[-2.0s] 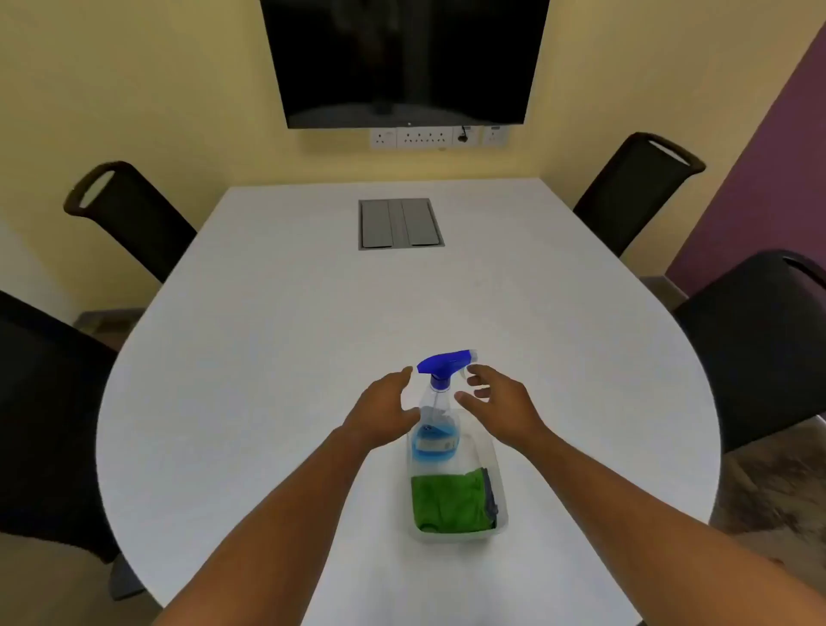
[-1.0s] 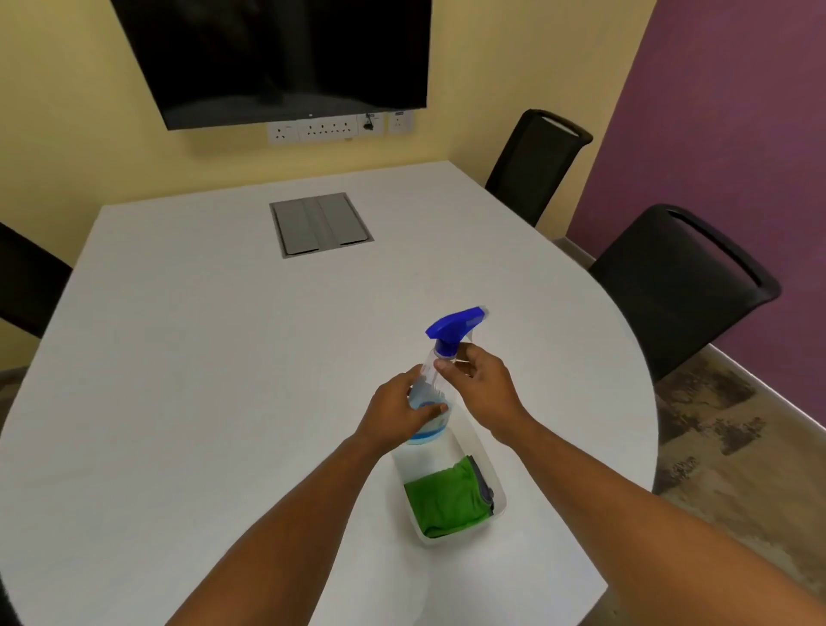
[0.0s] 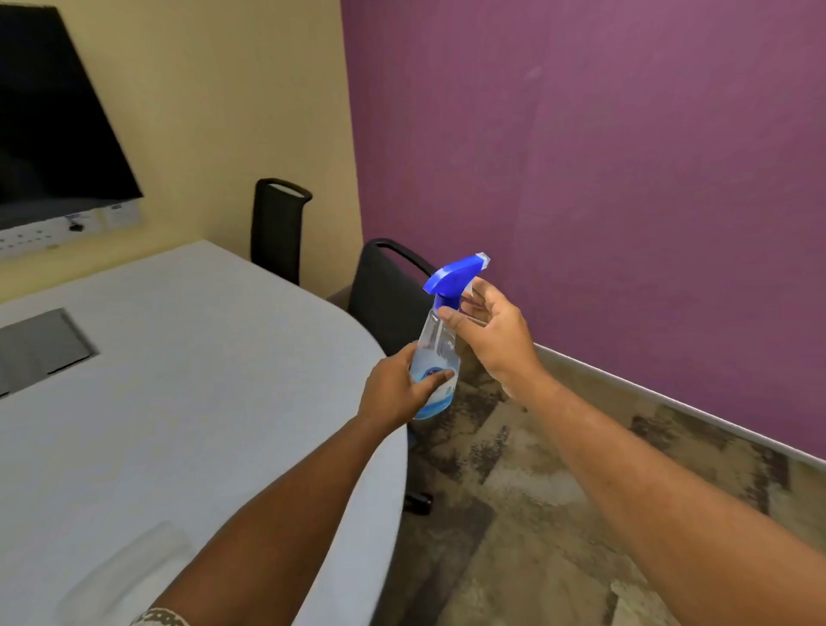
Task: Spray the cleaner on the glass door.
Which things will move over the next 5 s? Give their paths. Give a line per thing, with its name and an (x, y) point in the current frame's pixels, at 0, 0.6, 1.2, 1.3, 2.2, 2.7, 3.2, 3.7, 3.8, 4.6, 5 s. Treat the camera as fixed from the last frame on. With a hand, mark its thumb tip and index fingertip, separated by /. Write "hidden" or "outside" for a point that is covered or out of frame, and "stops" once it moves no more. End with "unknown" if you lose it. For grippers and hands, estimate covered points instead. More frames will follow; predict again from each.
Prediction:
clear spray bottle with blue nozzle: (440, 339) (686, 314) outside outside outside outside outside outside outside outside hidden
left hand: (451, 368)/(427, 346) (689, 348)/(659, 323) outside outside outside outside outside outside outside outside outside
right hand: (441, 308)/(469, 275) (698, 276)/(738, 260) outside outside outside outside outside outside outside unknown

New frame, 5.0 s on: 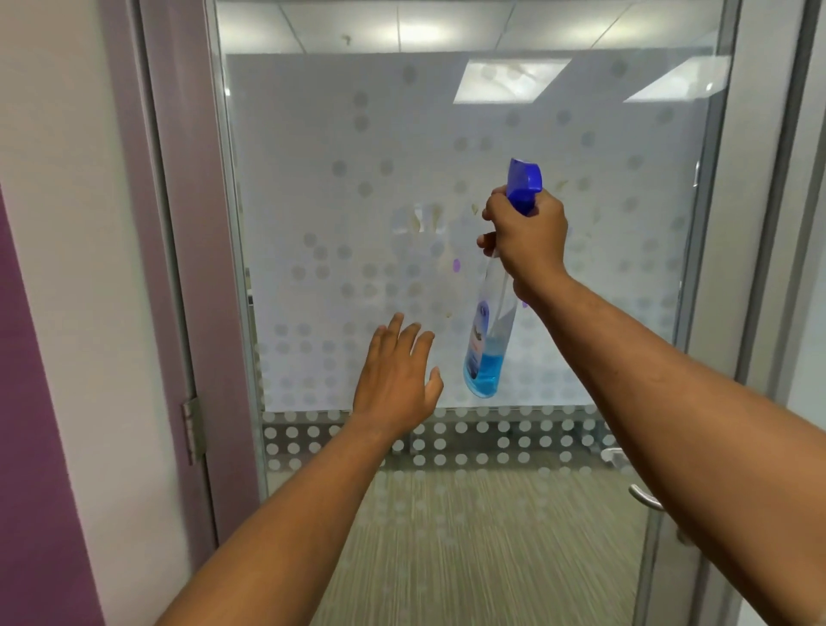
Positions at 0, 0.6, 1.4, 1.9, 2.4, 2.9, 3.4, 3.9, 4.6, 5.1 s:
clear spray bottle with blue nozzle: (499, 280) (479, 301) (450, 334) (449, 347) (447, 356) (548, 367) (569, 410) (492, 455) (506, 492) (558, 562)
left hand: (441, 364)/(429, 325) (427, 367)/(414, 332) (411, 380)/(395, 346) (409, 385)/(397, 351) (410, 391)/(398, 357) (444, 395)/(434, 360) (478, 393)/(467, 358) (446, 411)/(434, 377) (424, 432)/(416, 399) (506, 513)/(497, 463)
right hand: (494, 198)/(501, 196) (462, 231)/(472, 224) (424, 252)/(442, 255) (430, 261)/(441, 268) (424, 274)/(433, 276) (539, 278)/(549, 273) (547, 323)/(555, 314) (470, 377)/(475, 377) (491, 406)/(499, 400) (529, 457)/(537, 446)

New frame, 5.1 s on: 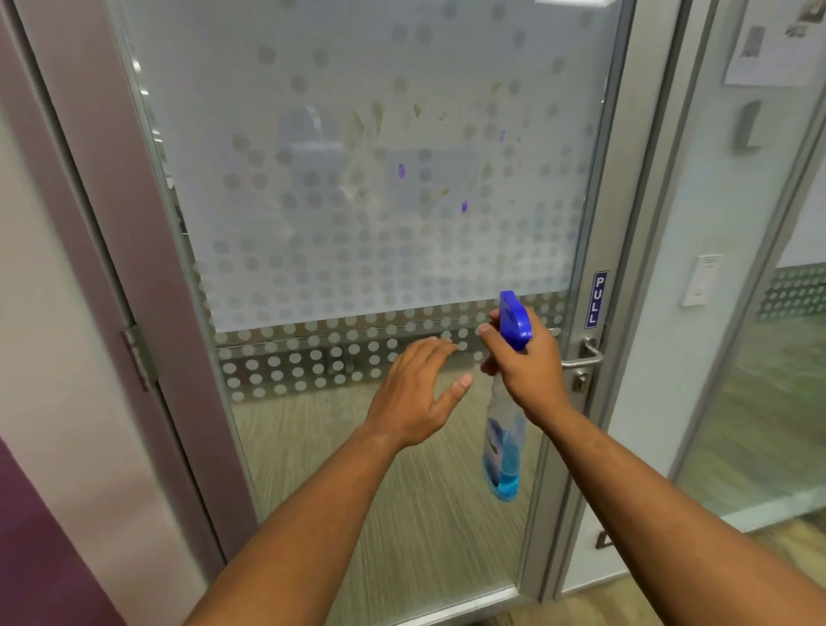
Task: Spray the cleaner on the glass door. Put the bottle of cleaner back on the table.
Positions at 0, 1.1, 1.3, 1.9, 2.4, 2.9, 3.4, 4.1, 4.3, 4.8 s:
clear spray bottle with blue nozzle: (507, 396) outside outside outside hidden hidden hidden hidden hidden hidden
left hand: (465, 373)/(453, 341) outside outside outside unknown
right hand: (483, 327)/(488, 319) outside outside outside unknown

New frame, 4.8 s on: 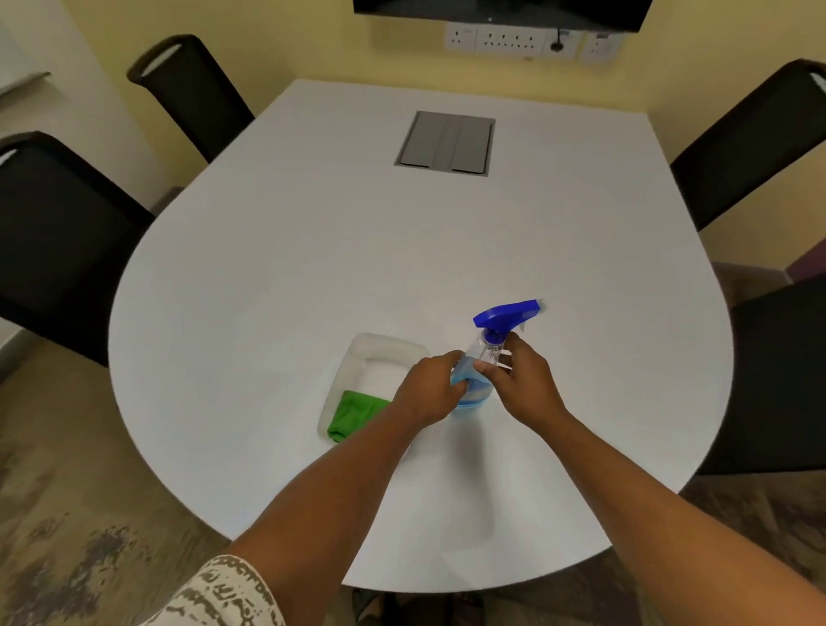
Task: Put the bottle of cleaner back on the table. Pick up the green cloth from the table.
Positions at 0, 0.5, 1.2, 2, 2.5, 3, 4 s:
green cloth with gray edging: (360, 416) (360, 416) (360, 416) (373, 426) (369, 401) (303, 482) hidden
left hand: (471, 378)/(465, 360) (454, 387)/(451, 363) (387, 387)/(389, 368) (337, 392)/(344, 374) (316, 381)/(302, 363) (261, 476)/(258, 486) unknown
right hand: (477, 361)/(489, 337) (468, 375)/(487, 350) (397, 411)/(407, 417) (375, 402)/(376, 401) (363, 386)/(362, 381) (298, 466)/(293, 452) unknown

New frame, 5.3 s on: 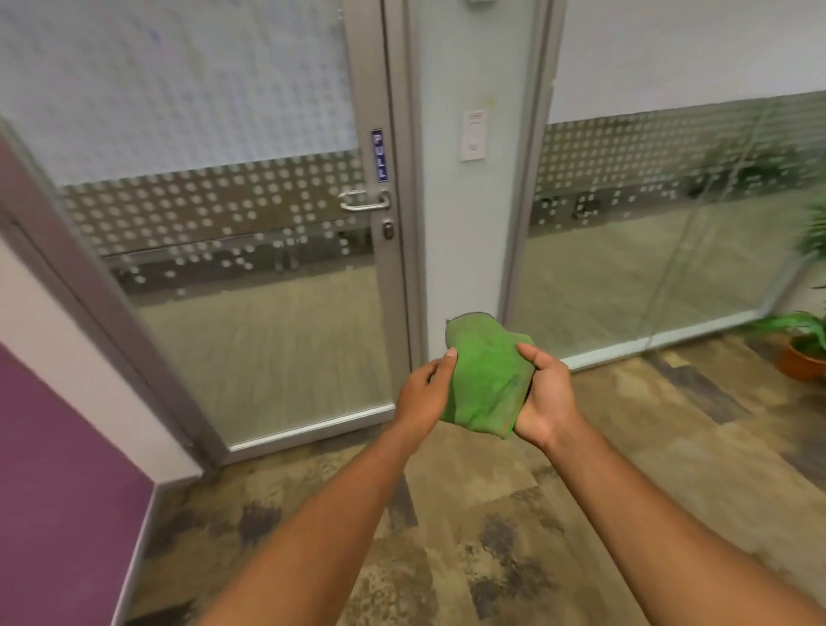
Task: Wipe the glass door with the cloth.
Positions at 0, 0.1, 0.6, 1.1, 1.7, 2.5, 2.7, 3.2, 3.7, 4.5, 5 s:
green cloth with gray edging: (488, 374) (448, 372) (306, 352) (249, 308) (204, 282) (222, 274) (228, 264) (182, 237) (211, 206) (201, 185) (197, 167)
left hand: (453, 348)/(466, 372) (416, 341)/(421, 382) (278, 330)/(300, 356) (234, 301)/(231, 300) (183, 271)/(187, 265) (156, 245)/(168, 233) (150, 234)/(164, 215) (149, 203)/(159, 175) (151, 202)/(157, 169) (149, 200)/(153, 167) (145, 192)/(152, 161)
right hand: (516, 350)/(483, 347) (475, 347)/(444, 343) (322, 320)/(301, 323) (264, 275)/(244, 286) (206, 270)/(205, 267) (231, 263)/(234, 262) (231, 250)/(242, 253) (185, 241)/(183, 228) (193, 215)/(213, 200) (177, 196)/(195, 181) (170, 181)/(189, 168)

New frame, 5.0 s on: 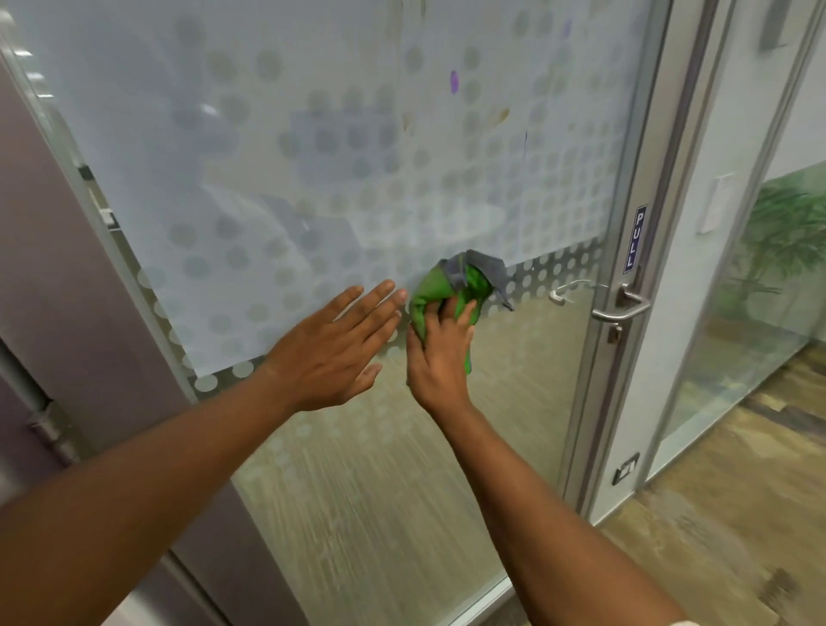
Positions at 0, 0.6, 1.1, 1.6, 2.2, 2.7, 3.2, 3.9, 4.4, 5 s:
green cloth with gray edging: (456, 294) (445, 250) (437, 231) (478, 275) (514, 328) (477, 276) (504, 207) (512, 200) (449, 167) (425, 124)
left hand: (384, 356)/(398, 298) (372, 229)/(367, 135) (372, 224)/(367, 131) (383, 222)/(378, 132) (433, 284)/(448, 219) (436, 284)/(451, 217) (435, 283)/(448, 217) (433, 280)/(446, 218) (385, 166)/(381, 72) (360, 156)/(346, 41)
right hand: (410, 326)/(423, 296) (398, 252)/(438, 222) (397, 249)/(425, 202) (453, 279)/(485, 253) (506, 308)/(531, 302) (444, 297)/(468, 254) (468, 223)/(493, 180) (482, 225)/(501, 178) (415, 202)/(423, 135) (385, 160)/(398, 86)

